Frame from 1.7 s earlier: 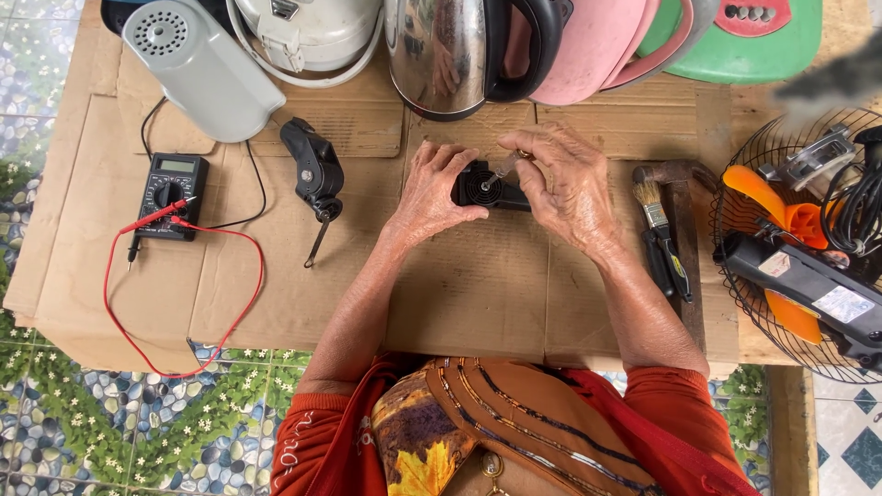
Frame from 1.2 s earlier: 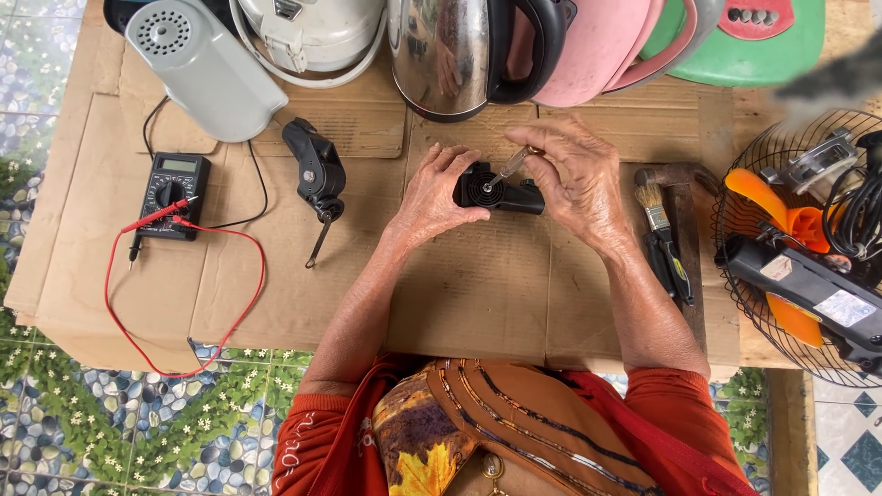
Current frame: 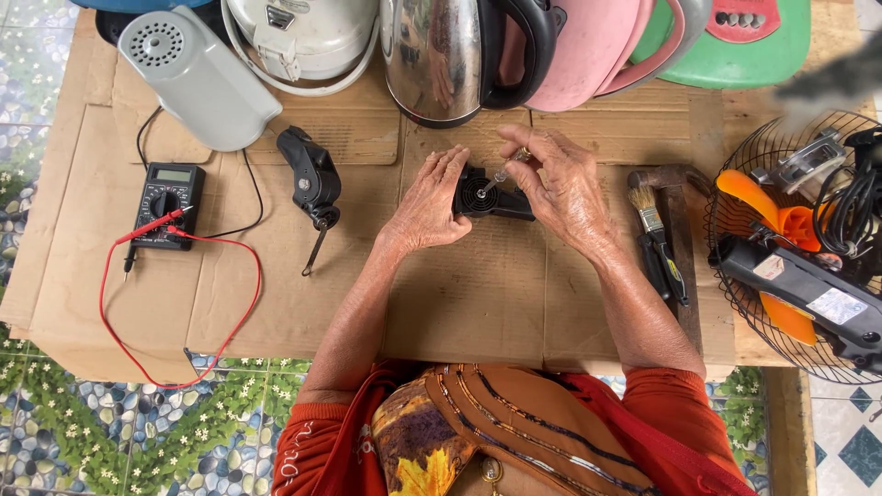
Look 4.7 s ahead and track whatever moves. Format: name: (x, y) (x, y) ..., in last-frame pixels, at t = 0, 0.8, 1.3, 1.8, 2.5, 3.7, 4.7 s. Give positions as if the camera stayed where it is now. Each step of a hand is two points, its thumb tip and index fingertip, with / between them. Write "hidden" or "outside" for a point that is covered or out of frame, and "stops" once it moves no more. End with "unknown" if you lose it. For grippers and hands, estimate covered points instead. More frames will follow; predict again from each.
black plastic fan joint with round ribbed face: (491, 196) (489, 195) (492, 195) (492, 196) (492, 196) (484, 177) (469, 153)
clear-handled tester screwdriver: (504, 172) (499, 177) (507, 170) (502, 170) (502, 180) (509, 167) (521, 146)
left hand: (457, 222)/(468, 153) (456, 222)/(466, 155) (455, 223)/(466, 155) (456, 224)/(466, 150) (479, 225)/(467, 151) (481, 208)/(465, 145) (472, 184)/(443, 135)
right hand: (506, 157)/(504, 128) (494, 176)/(490, 159) (519, 153)/(514, 131) (503, 160)/(514, 137) (503, 166)/(502, 157) (517, 166)/(516, 143) (541, 137)/(538, 135)

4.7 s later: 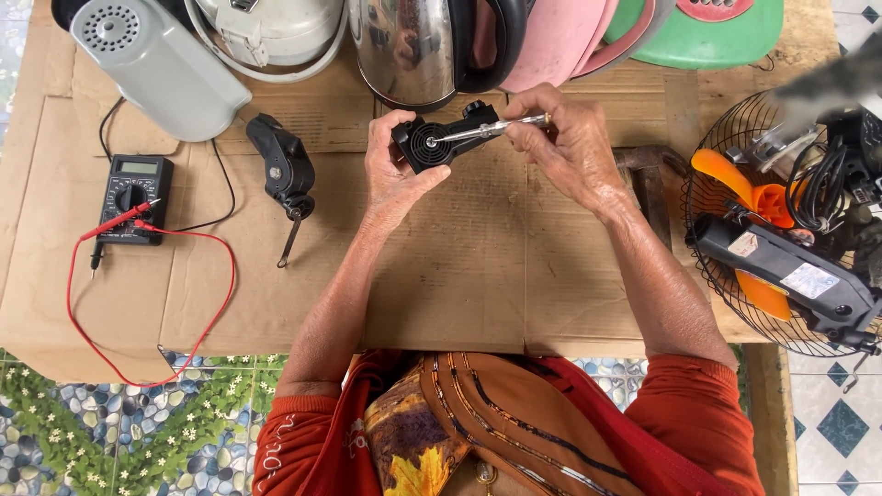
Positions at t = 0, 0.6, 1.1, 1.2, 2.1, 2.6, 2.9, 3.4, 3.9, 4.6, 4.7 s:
black plastic fan joint with round ribbed face: (442, 138) (461, 144) (466, 148) (449, 134) (410, 126) (413, 131) (420, 128) (407, 130) (372, 127) (358, 128) (359, 130)
clear-handled tester screwdriver: (493, 128) hidden hidden hidden hidden hidden (327, 89) (314, 91) (259, 90) (252, 92) (253, 95)
small paintbrush with black handle: (635, 220) (635, 220) (635, 220) (635, 220) (638, 234) (425, 305) (554, 252) (428, 247) (410, 206) (414, 229) (433, 226)
left hand: (446, 169)/(416, 119) (455, 175)/(418, 112) (471, 178)/(429, 117) (458, 166)/(409, 107) (418, 163)/(366, 104) (419, 168)/(366, 103) (425, 165)/(373, 101) (420, 164)/(350, 98) (390, 166)/(306, 104) (378, 158)/(292, 105) (378, 159)/(295, 106)
right hand: (512, 118)/(510, 116) (490, 165)/(479, 162) (508, 229)/(513, 209) (578, 239)/(584, 221) (641, 250)/(652, 244) (465, 301)/(424, 292) (566, 261)/(552, 240) (443, 260)/(441, 260) (438, 206)/(427, 209) (432, 229)/(429, 241) (448, 223)/(442, 234)

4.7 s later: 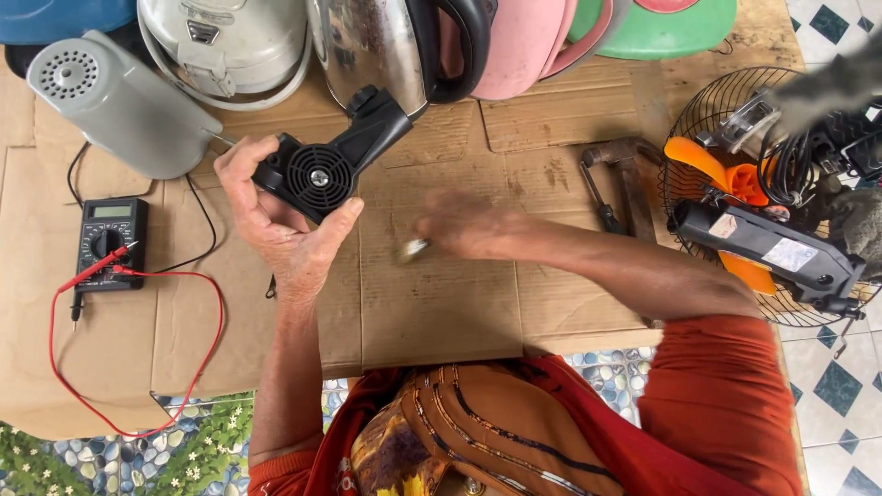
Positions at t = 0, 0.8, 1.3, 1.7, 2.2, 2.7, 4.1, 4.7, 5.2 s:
black plastic fan joint with round ribbed face: (335, 161) (341, 164) (350, 157) (383, 161) (422, 175) (427, 182) (430, 185) (419, 181) (418, 180)
clear-handled tester screwdriver: (223, 139) (226, 143) (237, 135) (287, 137) (328, 149) (339, 155) (341, 155) (329, 156) (327, 156)
small paintbrush with black handle: (419, 245) (420, 207) (420, 188) (535, 190) hidden hidden (570, 261) (565, 259) (540, 273)
left hand: (357, 188)/(267, 145) (362, 187)/(276, 148) (368, 182)/(285, 144) (398, 188)/(330, 147) (435, 194)/(383, 157) (438, 202)/(396, 167) (438, 204)/(398, 168) (432, 195)/(386, 165) (429, 195)/(384, 166)
right hand: (434, 239)/(429, 250) (499, 198)/(500, 209) (450, 190)/(445, 193) (526, 181)/(536, 185) (558, 184)/(563, 192) (578, 168)/(574, 168) (589, 263)/(589, 263) (577, 260)/(582, 269) (559, 271)/(554, 276)

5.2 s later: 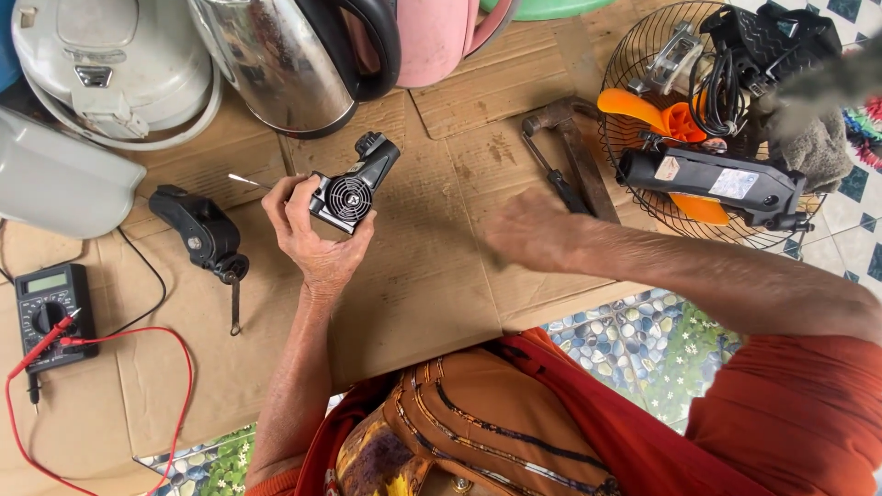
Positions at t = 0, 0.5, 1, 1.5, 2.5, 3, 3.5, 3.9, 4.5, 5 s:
black plastic fan joint with round ribbed face: (356, 187) (359, 188) (368, 195) (373, 196) (380, 203) (385, 204) (370, 189) (379, 181) (380, 183) (340, 169)
clear-handled tester screwdriver: (254, 183) (258, 184) (268, 187) (273, 186) (284, 188) (292, 191) (271, 181) (308, 155) (320, 162) (427, 101)
small paintbrush with black handle: (502, 252) (544, 279) (561, 231) (535, 248) (565, 253) (520, 187) (528, 204) stops
left hand: (372, 200)/(316, 181) (372, 202)/(318, 181) (380, 209)/(330, 186) (383, 211)/(334, 188) (393, 217)/(345, 192) (394, 220)/(351, 196) (385, 207)/(328, 180) (399, 197)/(329, 169) (400, 200)/(331, 174) (366, 186)/(296, 168)
right hand: (521, 245)/(517, 251) (556, 271)/(553, 281) (588, 256)/(592, 256) (569, 257)/(562, 259) (585, 258)/(591, 264) (522, 194)/(520, 181) (449, 129)/(439, 125) (382, 200)/(372, 209) (388, 207)/(382, 207) (453, 124)/(447, 116)

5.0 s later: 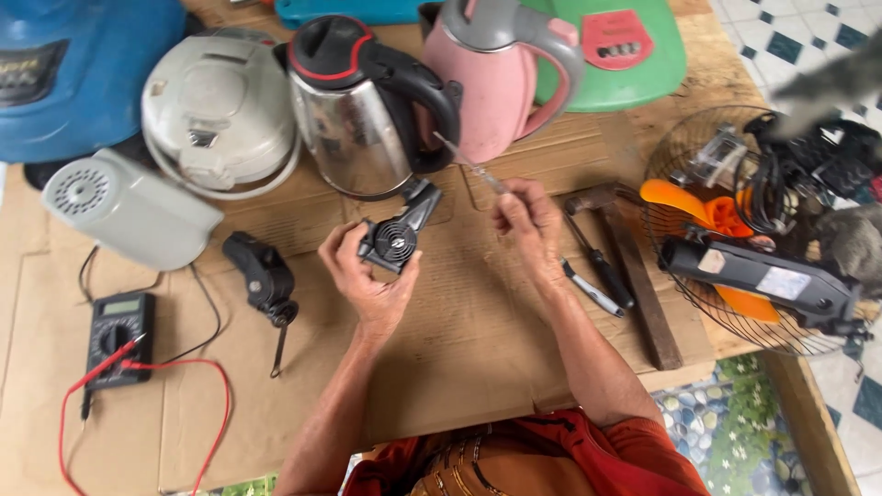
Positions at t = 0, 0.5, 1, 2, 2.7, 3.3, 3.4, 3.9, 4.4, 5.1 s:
black plastic fan joint with round ribbed face: (401, 230) (403, 226) (407, 229) (423, 240) stops
clear-handled tester screwdriver: (484, 175) (475, 217) (463, 226) (474, 249) (462, 246) (461, 242) (461, 244) (462, 240) (460, 243) (443, 260)
left hand: (422, 247)/(363, 226) (415, 244)/(375, 220) (416, 248)/(378, 220) (432, 262)/(400, 224) (427, 267)/(399, 224) stops
right hand: (505, 197)/(500, 189) (508, 207)/(505, 200) (491, 213)/(490, 208) (472, 250)/(490, 232) (466, 248)/(475, 233) (469, 243)/(476, 225) (467, 248)/(476, 226) (471, 242)/(482, 222) (470, 243)/(476, 222) (457, 266)/(450, 251)

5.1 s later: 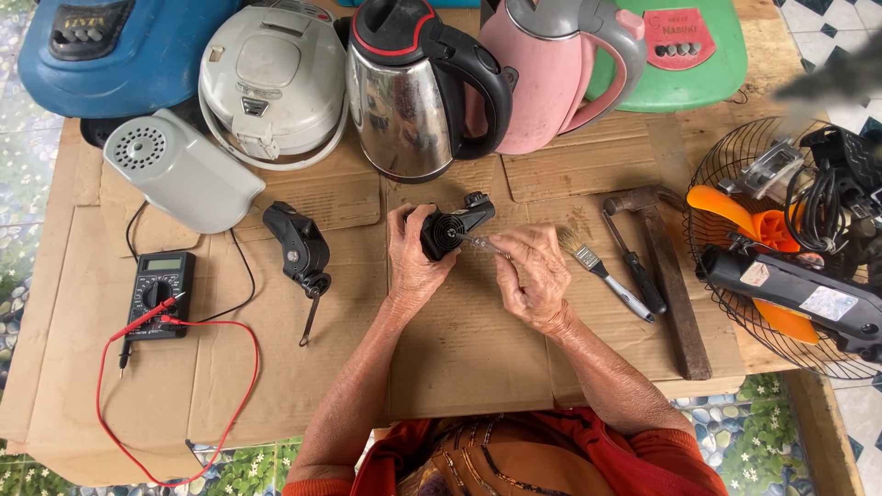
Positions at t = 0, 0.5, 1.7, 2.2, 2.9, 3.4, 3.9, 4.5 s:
black plastic fan joint with round ribbed face: (455, 227) (454, 228) (446, 241) (446, 243) (450, 240) (451, 243) (449, 243) (447, 250)
clear-handled tester screwdriver: (482, 244) (488, 241) (466, 237) (461, 233) (453, 227) (448, 215) hidden hidden
left hand: (457, 251)/(433, 206) (456, 251)/(432, 207) (459, 263)/(442, 220) (458, 262)/(439, 222) (461, 265)/(440, 221) (471, 262)/(440, 219) (469, 271)/(449, 217) (467, 269)/(449, 218)
right hand: (495, 251)/(490, 236) (502, 249)/(498, 231) (456, 237)/(463, 223) (429, 213)/(427, 198) (449, 200)/(438, 186) (438, 220)/(435, 196) (441, 219)/(434, 212) (439, 231)/(432, 224)

